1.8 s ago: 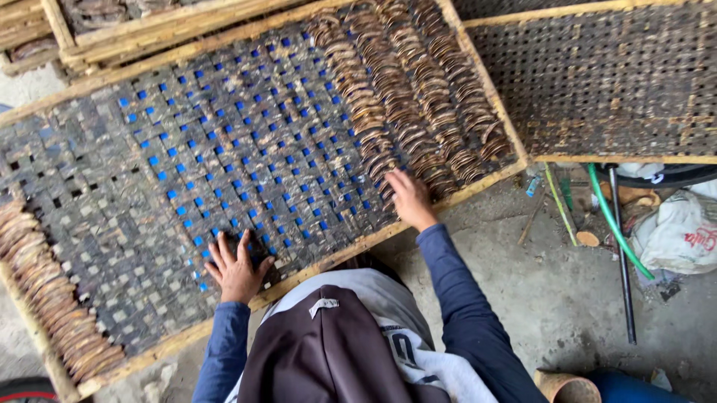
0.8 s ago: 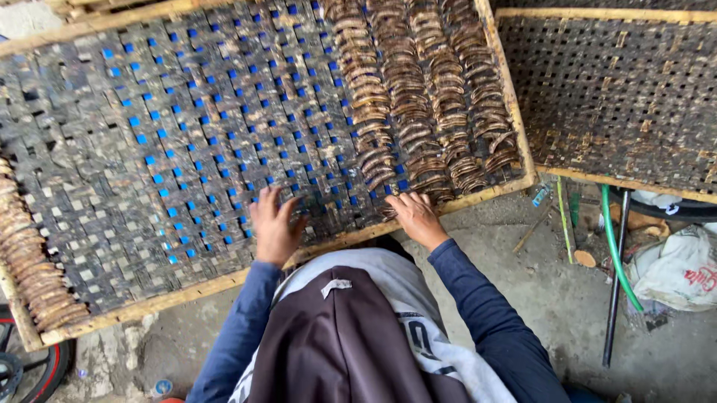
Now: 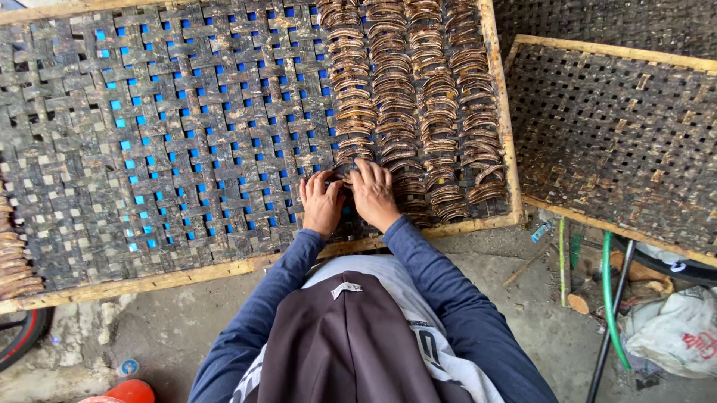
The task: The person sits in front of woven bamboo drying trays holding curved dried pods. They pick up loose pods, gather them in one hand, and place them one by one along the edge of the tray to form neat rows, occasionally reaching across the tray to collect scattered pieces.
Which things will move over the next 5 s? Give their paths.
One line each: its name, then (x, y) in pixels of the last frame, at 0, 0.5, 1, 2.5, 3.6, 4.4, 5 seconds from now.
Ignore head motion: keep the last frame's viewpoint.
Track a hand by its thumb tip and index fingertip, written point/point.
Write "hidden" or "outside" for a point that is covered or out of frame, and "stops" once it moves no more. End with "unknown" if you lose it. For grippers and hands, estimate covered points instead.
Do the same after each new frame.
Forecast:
bunch of curved brown dried pods: hidden hidden hidden (359, 172) (423, 149) (446, 162) (388, 193)
left hand: (342, 196)/(340, 182) (358, 232)/(350, 218) (379, 218)/(387, 195) (341, 169)/(341, 160) (379, 188)/(374, 184) (333, 216)/(331, 203) (371, 207)/(369, 184)
right hand: (353, 182)/(352, 171) (365, 221)/(363, 214) (401, 158)/(398, 152) (372, 178)/(366, 162) (420, 142)/(416, 143) (434, 171)/(441, 162) (386, 196)/(390, 183)

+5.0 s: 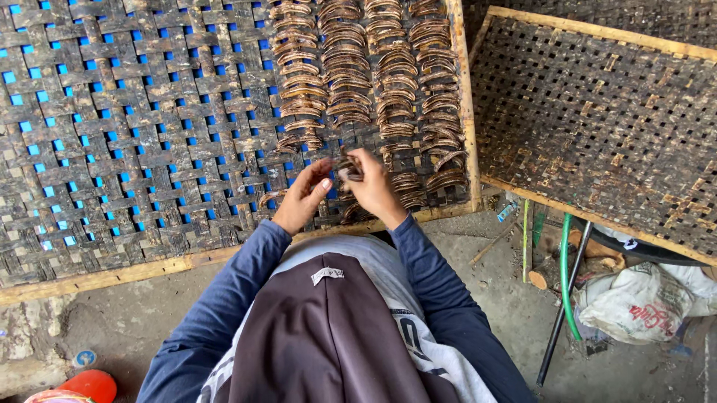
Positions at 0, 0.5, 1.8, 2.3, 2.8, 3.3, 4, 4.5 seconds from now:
bunch of curved brown dried pods: (348, 170) (304, 177) (291, 198) (302, 195) (307, 198) (309, 195) (309, 184) (295, 202)
left hand: (331, 185)/(329, 161) (299, 163)/(302, 151) (275, 172)/(289, 173) (288, 169)/(300, 174) (299, 173)/(311, 175) (296, 182)/(322, 173) (306, 172)/(314, 168) (287, 187)/(297, 182)
right hand: (347, 174)/(351, 160) (304, 201)/(309, 156) (437, 175)/(438, 149) (451, 143)/(462, 130) (321, 204)/(313, 170) (388, 159)/(394, 138) (313, 191)/(309, 173) (378, 108)/(400, 69)

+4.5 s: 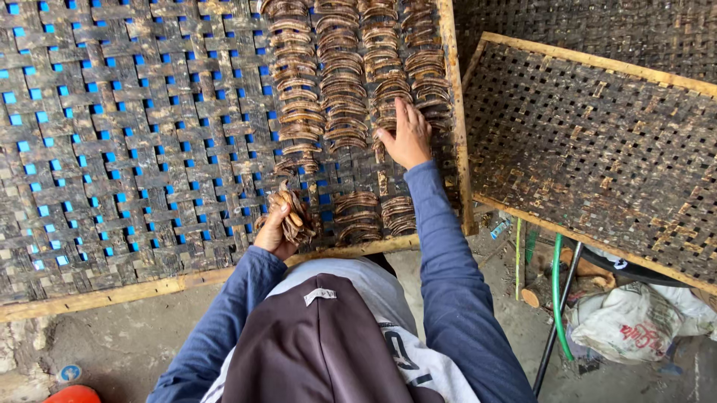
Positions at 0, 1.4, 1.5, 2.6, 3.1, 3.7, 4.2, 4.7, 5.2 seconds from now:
bunch of curved brown dried pods: (295, 217) (288, 208) (287, 212) (248, 241) (241, 234) (230, 234) (224, 224) (228, 220) (251, 203)
left hand: (287, 202)/(297, 197) (281, 198)/(298, 197) (279, 204)/(296, 199) (238, 236)/(247, 227) (233, 225)/(240, 218) (222, 225)/(227, 219) (217, 214)/(223, 208) (218, 209)/(226, 205) (245, 189)/(254, 185)
right hand: (379, 127)/(401, 91) (295, 219)/(286, 202) (303, 205)/(294, 197) (317, 50)/(315, 42) (328, 73)/(320, 69) (333, 61)/(331, 57) (326, 105)/(322, 92) (332, 82)/(334, 73) (307, 138)/(301, 125)

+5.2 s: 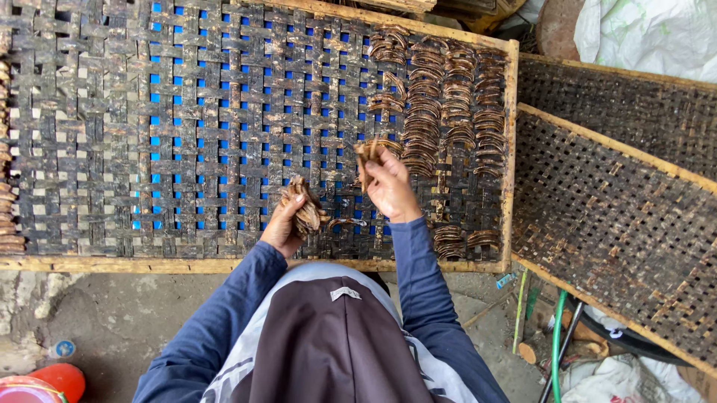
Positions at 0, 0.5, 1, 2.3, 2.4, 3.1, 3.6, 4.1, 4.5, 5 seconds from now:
bunch of curved brown dried pods: (304, 208) (308, 187) (316, 198) (298, 215) (288, 218) (251, 230) (257, 228) (290, 206) (299, 225) (287, 235)
left hand: (303, 195)/(308, 194) (287, 172)/(318, 174) (294, 182)/(329, 188) (298, 207)/(304, 200) (287, 208)/(294, 202) (251, 225)/(252, 217) (255, 222)/(254, 212) (276, 211)/(296, 205) (280, 217)/(297, 212) (275, 227)/(291, 216)
right hand: (369, 163)/(366, 151) (312, 218)/(307, 197) (313, 219)/(317, 201) (339, 207)/(335, 199) (366, 181)/(363, 171) (422, 130)/(425, 113) (453, 124)/(454, 121) (304, 226)/(302, 198) (328, 246)/(320, 222) (448, 185)/(457, 162)

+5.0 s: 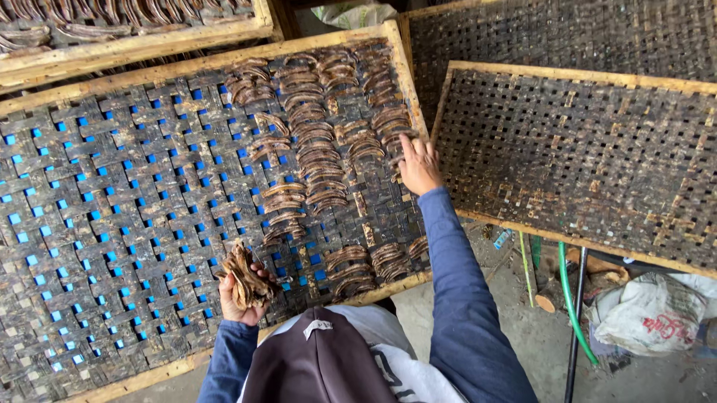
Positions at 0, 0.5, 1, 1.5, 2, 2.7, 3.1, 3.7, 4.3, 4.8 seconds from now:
bunch of curved brown dried pods: (247, 279) (246, 277) (256, 268) (268, 236) (266, 242) (263, 260) (255, 266) (249, 264) (257, 259) (254, 257)
single curved tan dried pod: hidden hidden hidden hidden hidden hidden (402, 174) (374, 212) stops
left hand: (229, 276)/(247, 257) (227, 276)/(244, 257) (241, 263)/(258, 248) (277, 233)/(283, 225) (259, 231)/(277, 225) (247, 254)/(267, 242) (237, 261)/(259, 245) (230, 259)/(252, 245) (238, 253)/(259, 239) (235, 251)/(255, 238)
right hand: (403, 165)/(405, 138) (411, 174)/(403, 155) (415, 186)/(412, 177) (277, 242)/(279, 222) (272, 251)/(274, 247) (397, 142)/(396, 138) (407, 174)/(410, 169) (402, 265)/(394, 239) (409, 262)/(403, 253) (391, 239)/(389, 227)

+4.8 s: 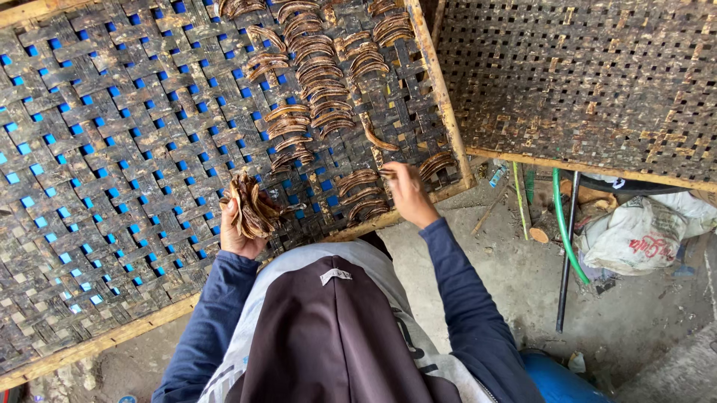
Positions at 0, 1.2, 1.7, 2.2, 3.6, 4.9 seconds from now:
bunch of curved brown dried pods: (253, 206) (257, 200) (268, 185) (251, 186) (194, 211) outside
left hand: (232, 200)/(251, 186) (237, 193)/(257, 181) (271, 188)/(263, 171) (245, 190)/(233, 166) (187, 226)/(164, 207) outside
right hand: (391, 179)/(388, 167) (372, 169)/(369, 155) (273, 190)/(282, 166) (252, 193)/(253, 163) (198, 208)/(187, 203) outside

